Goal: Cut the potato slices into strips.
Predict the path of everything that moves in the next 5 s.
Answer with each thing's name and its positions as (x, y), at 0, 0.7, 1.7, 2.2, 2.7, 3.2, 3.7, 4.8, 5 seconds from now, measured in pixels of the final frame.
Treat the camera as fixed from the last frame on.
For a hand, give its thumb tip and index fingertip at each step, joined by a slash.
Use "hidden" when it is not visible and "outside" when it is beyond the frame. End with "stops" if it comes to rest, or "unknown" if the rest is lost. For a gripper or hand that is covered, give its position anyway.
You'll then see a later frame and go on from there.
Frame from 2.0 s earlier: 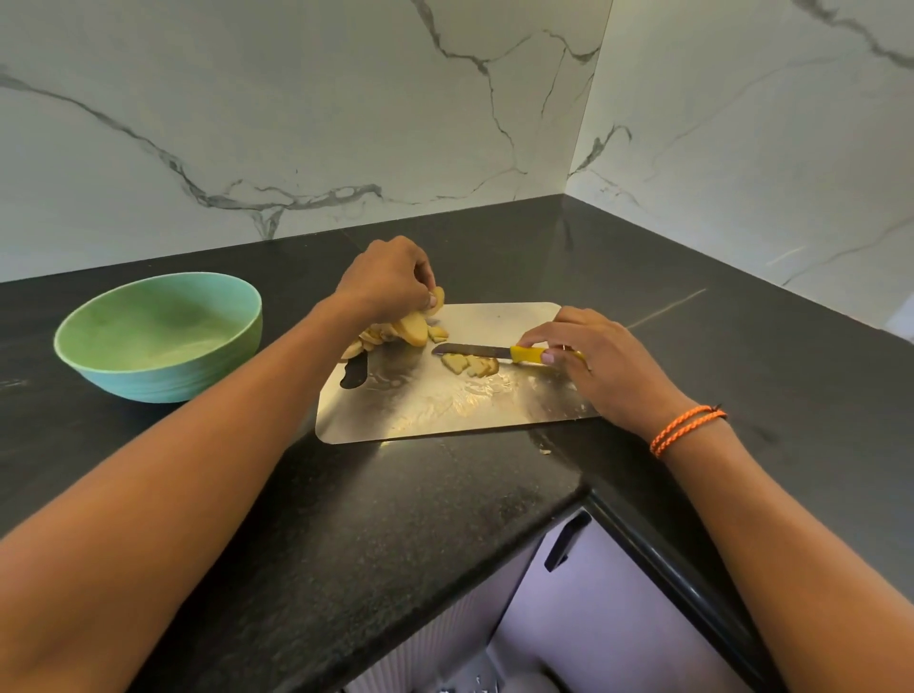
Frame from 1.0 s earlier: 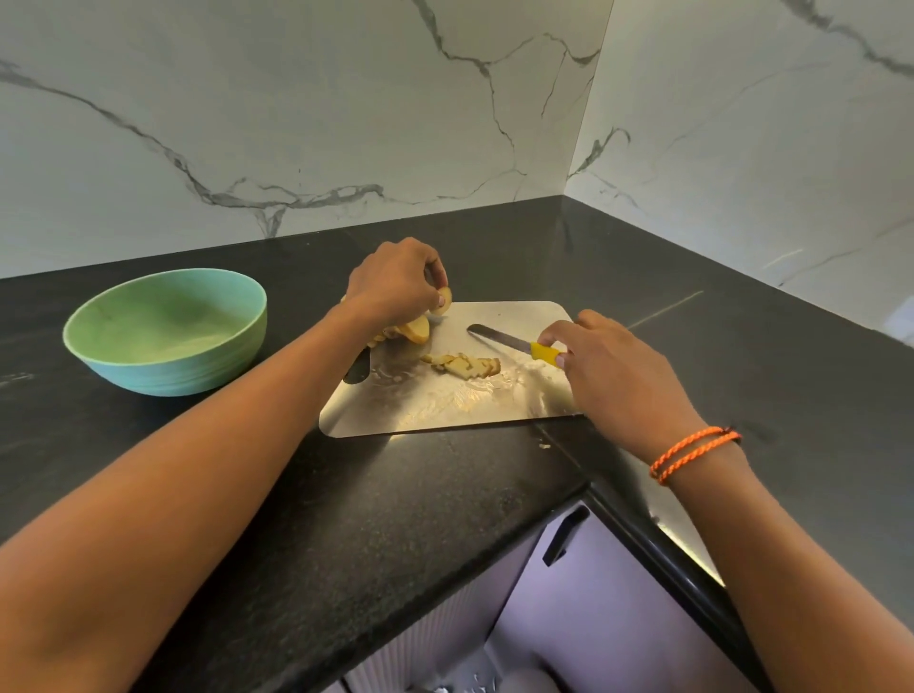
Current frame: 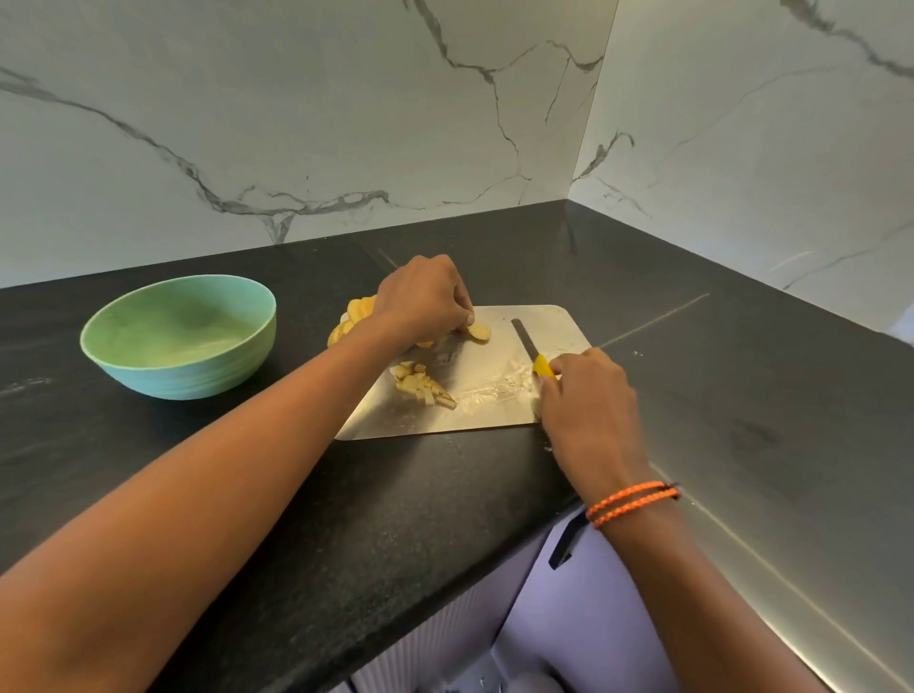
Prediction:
yellow-handled knife: (538, 360) (516, 337) (510, 352) (520, 382) (505, 339) (501, 346) (519, 378) (553, 334) (552, 336)
left hand: (474, 311)/(468, 308) (489, 313)/(485, 311) (486, 316)/(480, 319) (481, 312)/(477, 318) (483, 311)/(485, 313) (483, 317)/(481, 322) (491, 315)/(482, 314) (495, 312)/(521, 310) (497, 308)/(499, 303)
right hand: (550, 368)/(553, 374) (521, 346)/(519, 324) (514, 357)/(512, 346) (520, 388)/(520, 361) (513, 348)/(512, 332) (506, 350)/(504, 340) (524, 381)/(519, 349) (568, 342)/(564, 340) (565, 343)/(562, 338)

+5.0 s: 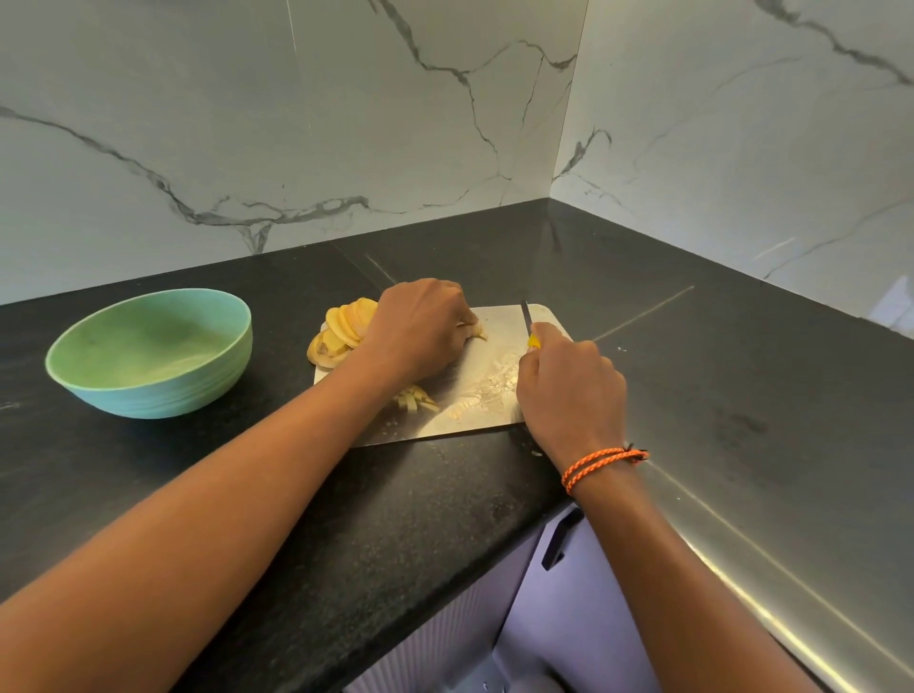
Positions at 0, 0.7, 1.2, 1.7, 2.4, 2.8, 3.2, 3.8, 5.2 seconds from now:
yellow-handled knife: (533, 336) (529, 340) (530, 339) (531, 338) (529, 339) (528, 339) (524, 342) (502, 346) (488, 351)
small potato slice: (474, 330) (478, 330) (487, 345) (482, 344) (481, 344) (483, 344) (480, 335) (471, 328) (470, 330)
left hand: (478, 310)/(480, 305) (474, 320)/(463, 317) (498, 339)/(484, 334) (476, 324)/(483, 325) (473, 324)/(480, 323) (478, 327)/(488, 327) (483, 325)/(477, 321) (471, 309)/(464, 301) (466, 318)/(459, 320)
right hand: (546, 342)/(543, 338) (535, 341)/(536, 333) (539, 344)/(538, 345) (539, 341)/(539, 336) (535, 341)/(534, 332) (533, 342)/(533, 334) (532, 343)/(532, 336) (509, 354)/(504, 320) (496, 357)/(490, 335)

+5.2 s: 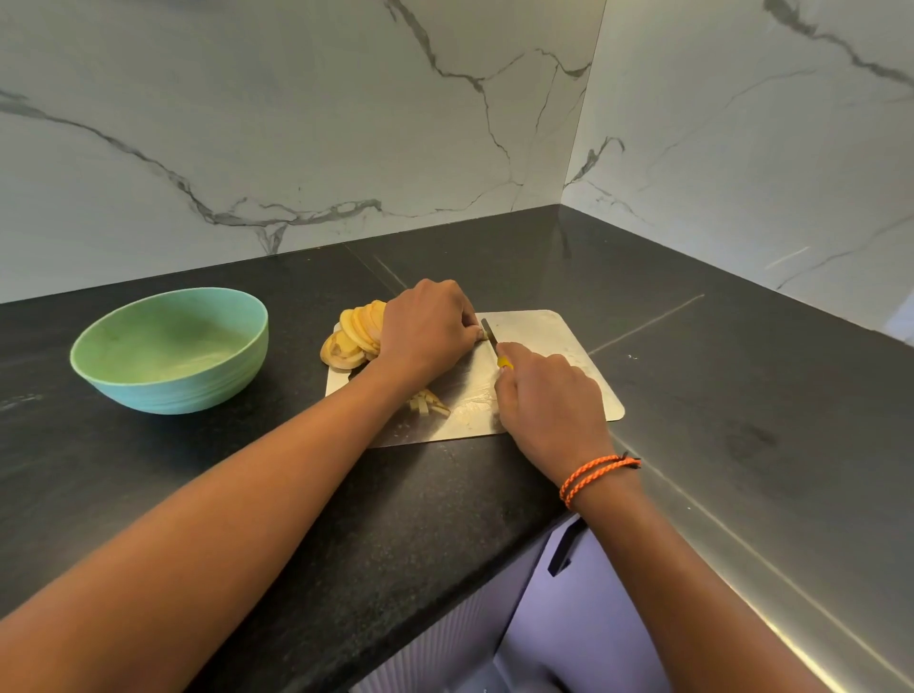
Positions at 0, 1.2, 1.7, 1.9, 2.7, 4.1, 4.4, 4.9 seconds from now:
yellow-handled knife: (500, 356) (495, 351) (496, 369) (511, 382) (506, 364) (529, 351) stops
small potato slice: (481, 334) (471, 333) (480, 335) (480, 335) (468, 366) hidden hidden hidden
large potato slice: hidden hidden hidden hidden (413, 333) (423, 323) (424, 314) (436, 308)
left hand: (478, 323)/(470, 325) (457, 308)/(452, 313) (473, 322)/(460, 325) (473, 324)/(463, 324) (428, 293)/(457, 300) (434, 352)/(439, 306) (432, 339)/(435, 309) (441, 325)/(449, 311)
right hand: (508, 362)/(502, 340) (502, 357)/(497, 327) (501, 374)/(495, 344) (518, 387)/(509, 354) (524, 367)/(521, 367) (547, 355)/(545, 354) stops

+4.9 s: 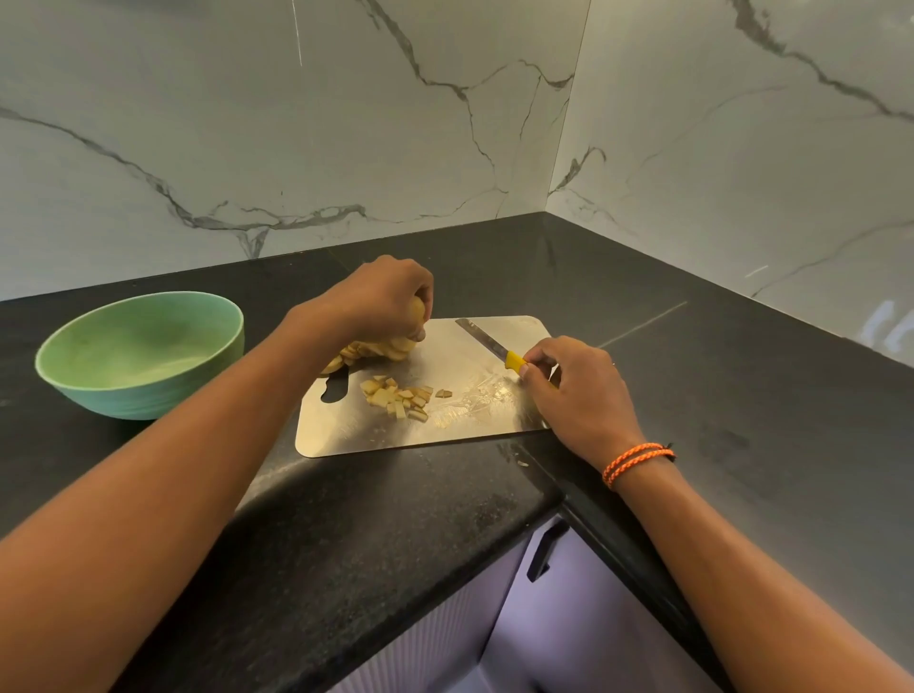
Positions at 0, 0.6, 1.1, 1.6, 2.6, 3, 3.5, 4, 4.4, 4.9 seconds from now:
yellow-handled knife: (507, 357) (522, 342) (494, 359) (486, 359) (492, 359) (475, 352) (479, 386) (484, 380) (474, 349) (471, 358)
large potato slice: (416, 313) (460, 352) (460, 343) stops
left hand: (421, 330)/(428, 316) (471, 340)/(462, 322) (476, 347)/(458, 321) (476, 347)/(445, 339) (467, 338)/(437, 333) (467, 337)/(439, 333) (464, 337)/(435, 337) (462, 337)/(436, 331) (464, 337)/(435, 332) (461, 339)/(432, 338)
right hand: (523, 360)/(522, 358) (532, 346)/(535, 346) (498, 367)/(493, 344) (488, 368)/(485, 346) (492, 371)/(491, 334) (476, 361)/(476, 349) (474, 397)/(477, 369) (477, 389)/(483, 361) (474, 357)/(475, 330) (472, 360)/(470, 350)

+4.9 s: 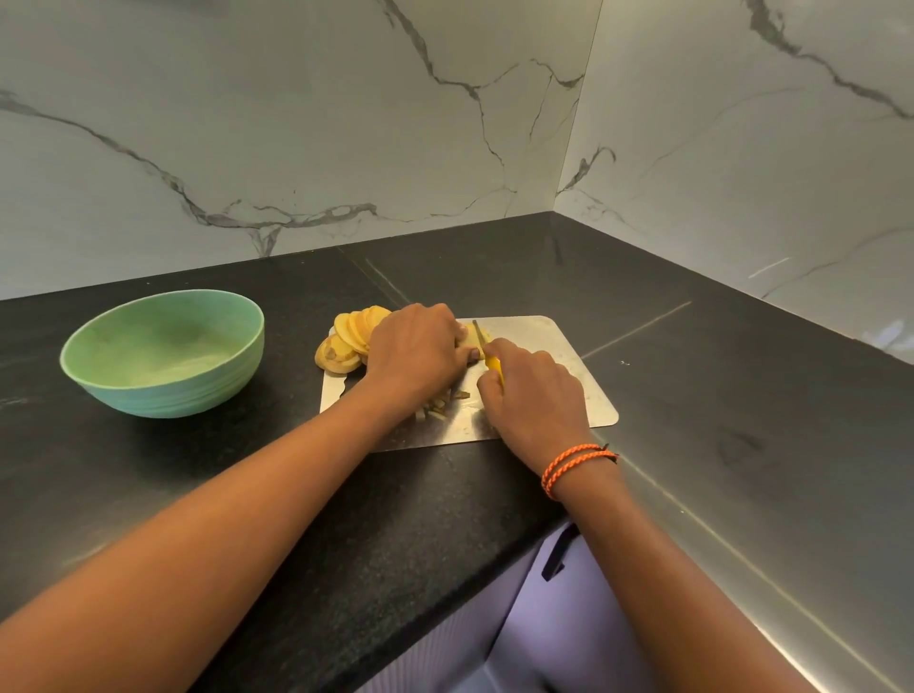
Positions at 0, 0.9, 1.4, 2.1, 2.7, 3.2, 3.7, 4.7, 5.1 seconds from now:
yellow-handled knife: (490, 359) (496, 345) (483, 353) (519, 391) (484, 350) (484, 362) (508, 386) (483, 373) (505, 385)
left hand: (477, 339)/(448, 338) (477, 339)/(451, 339) (474, 336)/(450, 340) (477, 338)/(451, 338) (467, 332)/(447, 332) stops
right hand: (492, 361)/(489, 350) (495, 354)/(495, 336) (488, 358)/(486, 343) (516, 398)/(518, 367) (484, 359)/(481, 337) (479, 366)/(479, 352) (508, 393)/(507, 361) (479, 375)/(479, 354) (502, 390)/(502, 358)

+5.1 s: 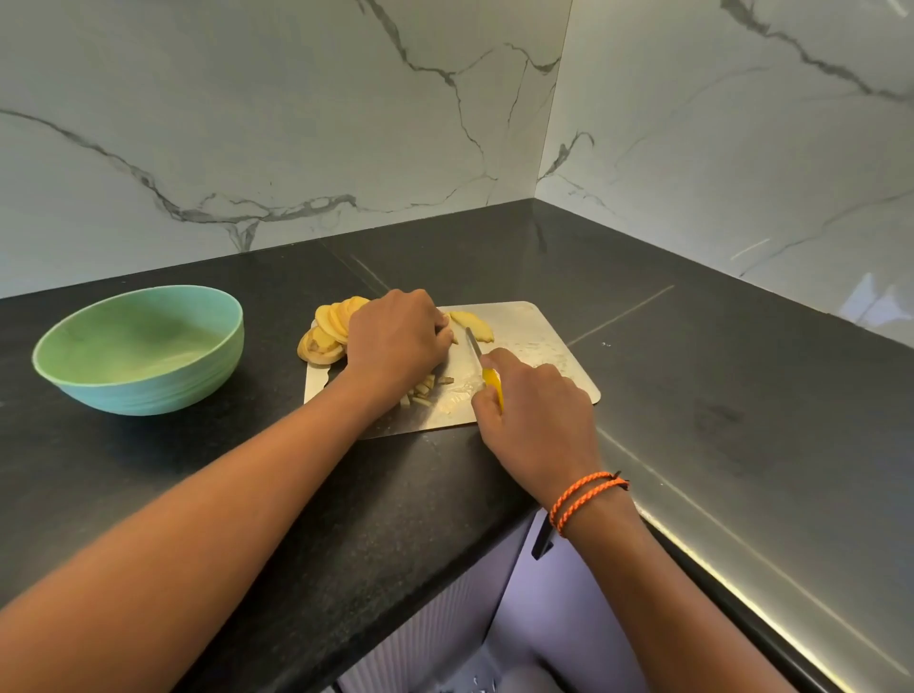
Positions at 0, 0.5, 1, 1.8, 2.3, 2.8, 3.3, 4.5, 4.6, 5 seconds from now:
yellow-handled knife: (487, 369) (456, 335) (454, 338) (516, 324) (538, 293) (520, 315) (510, 330) (494, 336) (492, 338) (504, 367)
left hand: (445, 320)/(431, 331) (446, 313)/(434, 317) (441, 314)/(430, 322) (445, 317)/(433, 324) (442, 326)/(478, 296) (473, 331)/(468, 313) (442, 330)/(440, 315) (478, 318)/(452, 309) (478, 318)/(448, 310) (473, 315)/(441, 308)
right hand: (484, 373)/(483, 343) (456, 338)/(458, 322) (455, 342)/(456, 333) (521, 335)/(516, 304) (544, 306)/(542, 282) (527, 320)/(522, 296) (516, 333)/(510, 311) (500, 341)/(495, 331) (500, 344)/(493, 331) (508, 382)/(502, 348)

